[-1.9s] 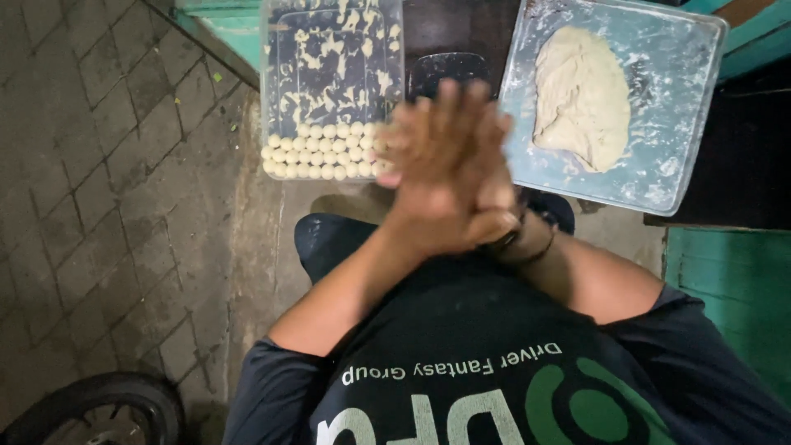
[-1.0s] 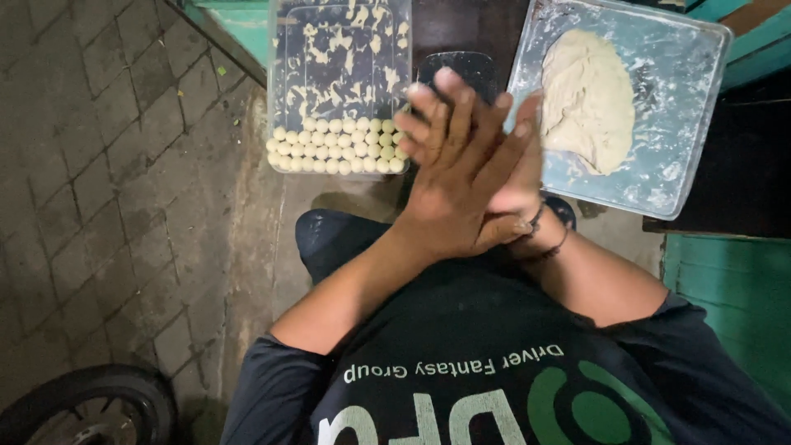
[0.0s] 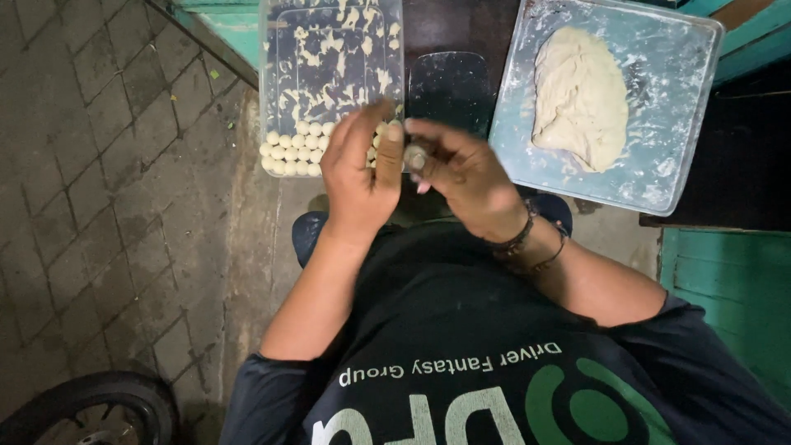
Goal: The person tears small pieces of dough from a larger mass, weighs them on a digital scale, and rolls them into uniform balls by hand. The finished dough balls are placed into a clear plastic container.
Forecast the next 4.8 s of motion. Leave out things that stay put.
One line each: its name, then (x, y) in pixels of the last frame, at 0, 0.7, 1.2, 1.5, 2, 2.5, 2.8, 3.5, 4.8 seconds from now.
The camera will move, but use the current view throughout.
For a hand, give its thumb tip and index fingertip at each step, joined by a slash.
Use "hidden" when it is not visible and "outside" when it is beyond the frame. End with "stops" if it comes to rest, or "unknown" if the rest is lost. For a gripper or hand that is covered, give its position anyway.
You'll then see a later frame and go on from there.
small dough ball: (417, 159) (417, 154) (418, 157) (419, 153) (408, 154) (414, 158) (413, 154) (422, 139) (420, 154)
left hand: (392, 132)/(391, 100) (412, 154)/(412, 141) (407, 148)/(406, 146) (412, 160)/(413, 150) (416, 177)/(407, 146) (418, 175)/(412, 147) (416, 165)/(409, 143) (404, 153)/(412, 137) (406, 149)/(407, 140)
right hand: (412, 165)/(407, 132) (415, 165)/(419, 135) (426, 164)/(429, 139) (424, 169)/(425, 150) (432, 162)/(433, 145) (428, 164)/(428, 140) (425, 158)/(433, 141) (429, 146)/(428, 141) (429, 153)/(441, 143)

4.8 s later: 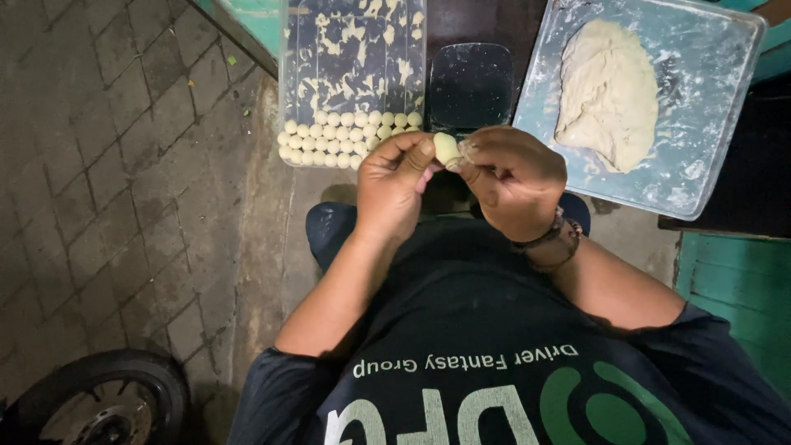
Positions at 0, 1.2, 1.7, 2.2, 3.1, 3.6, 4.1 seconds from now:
left hand: (430, 143)/(432, 133) (446, 156)/(437, 141) (448, 156)/(441, 140) (411, 151)/(428, 108) (476, 218)/(454, 114) (524, 241)/(514, 139) (496, 217)/(459, 97)
right hand: (455, 147)/(469, 138) (460, 148)/(468, 148) (460, 143)/(456, 122) (424, 186)/(419, 171) (508, 161)/(450, 164) (504, 154)/(453, 159) (494, 165)/(412, 162)

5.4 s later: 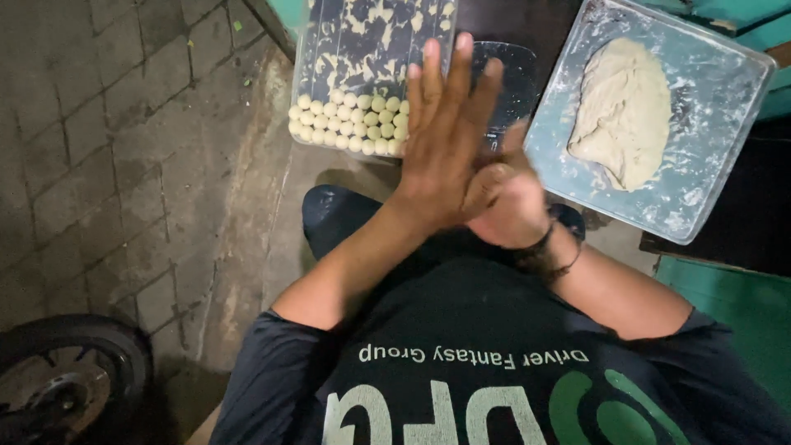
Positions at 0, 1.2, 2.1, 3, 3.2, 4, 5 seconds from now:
left hand: (515, 176)/(500, 80) (430, 125)/(423, 80) (329, 94)/(328, 91) (370, 123)/(360, 106) (386, 144)/(380, 133) (404, 171)/(403, 161) (410, 177)/(412, 168)
right hand: (526, 133)/(460, 114) (437, 153)/(423, 167) (509, 144)/(501, 140) (661, 169)/(662, 166) (651, 167)/(656, 164) (603, 155)/(600, 125) (625, 143)/(624, 142)

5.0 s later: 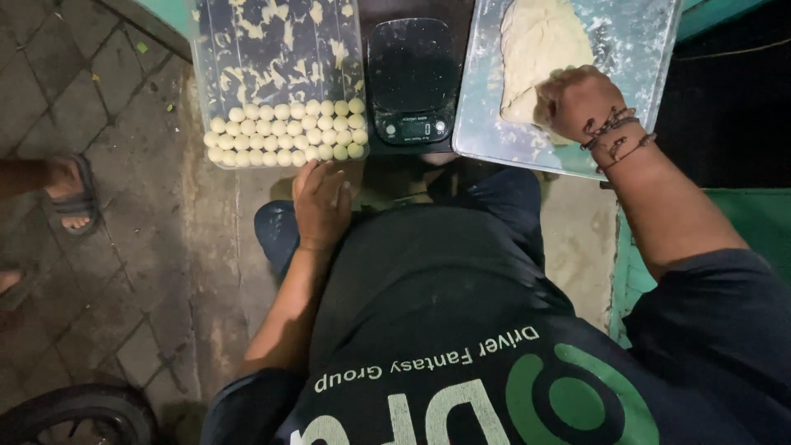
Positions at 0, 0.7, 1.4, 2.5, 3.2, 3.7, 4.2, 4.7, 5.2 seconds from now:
small torn piece of dough: hidden hidden hidden hidden hidden hidden (593, 90) (423, 77) (416, 78)
left hand: (344, 185)/(343, 175) (339, 189)/(339, 178) (339, 192)/(338, 181) (342, 189)/(340, 178) (338, 192)/(338, 182) (339, 189)/(338, 180) (341, 189)/(340, 180) (334, 196)/(332, 185) (333, 198)/(333, 187)
right hand: (550, 101)/(549, 100) (575, 79)/(565, 60) (557, 91)/(566, 98) (566, 95)/(566, 81) (569, 105)/(582, 121) (593, 114)/(547, 75) (592, 95)/(592, 75) (433, 72)/(426, 69) (430, 66)/(415, 58)

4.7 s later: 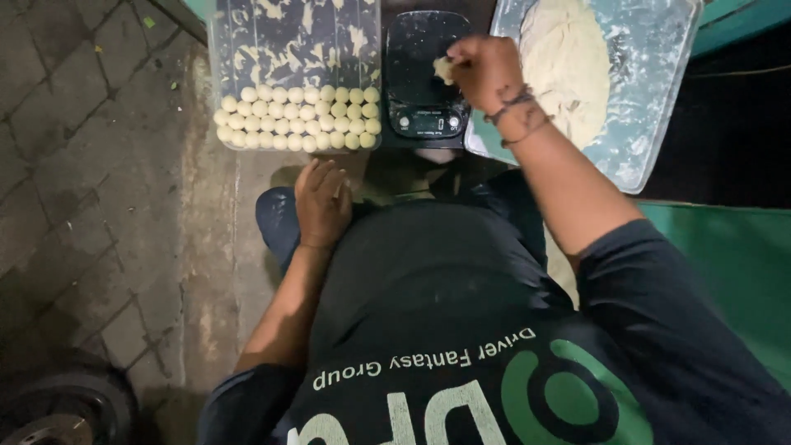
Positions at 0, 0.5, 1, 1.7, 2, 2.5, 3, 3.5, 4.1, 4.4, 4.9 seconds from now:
right hand: (454, 65)/(448, 61) (452, 59)/(437, 49) (508, 83)/(495, 78) (411, 75)/(434, 90) (434, 60)/(443, 76) (444, 68)/(438, 62) (437, 70)/(429, 72) (457, 87)/(429, 71) (449, 116)/(450, 79) (475, 116)/(462, 80) (579, 78)/(569, 79)

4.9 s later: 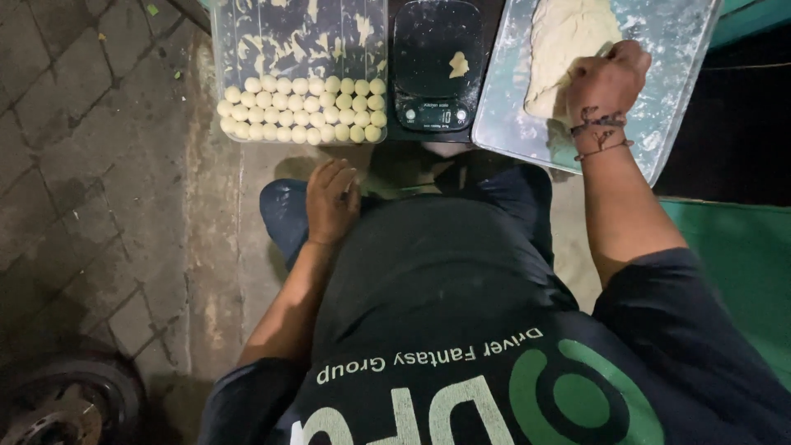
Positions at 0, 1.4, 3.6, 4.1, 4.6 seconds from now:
left hand: (355, 180)/(358, 170) (354, 187)/(359, 177) (472, 213)/(457, 111) (471, 157)/(433, 62) (484, 218)/(469, 115)
right hand: (592, 70)/(581, 71) (461, 76)/(455, 59) (407, 165)/(365, 112) unknown

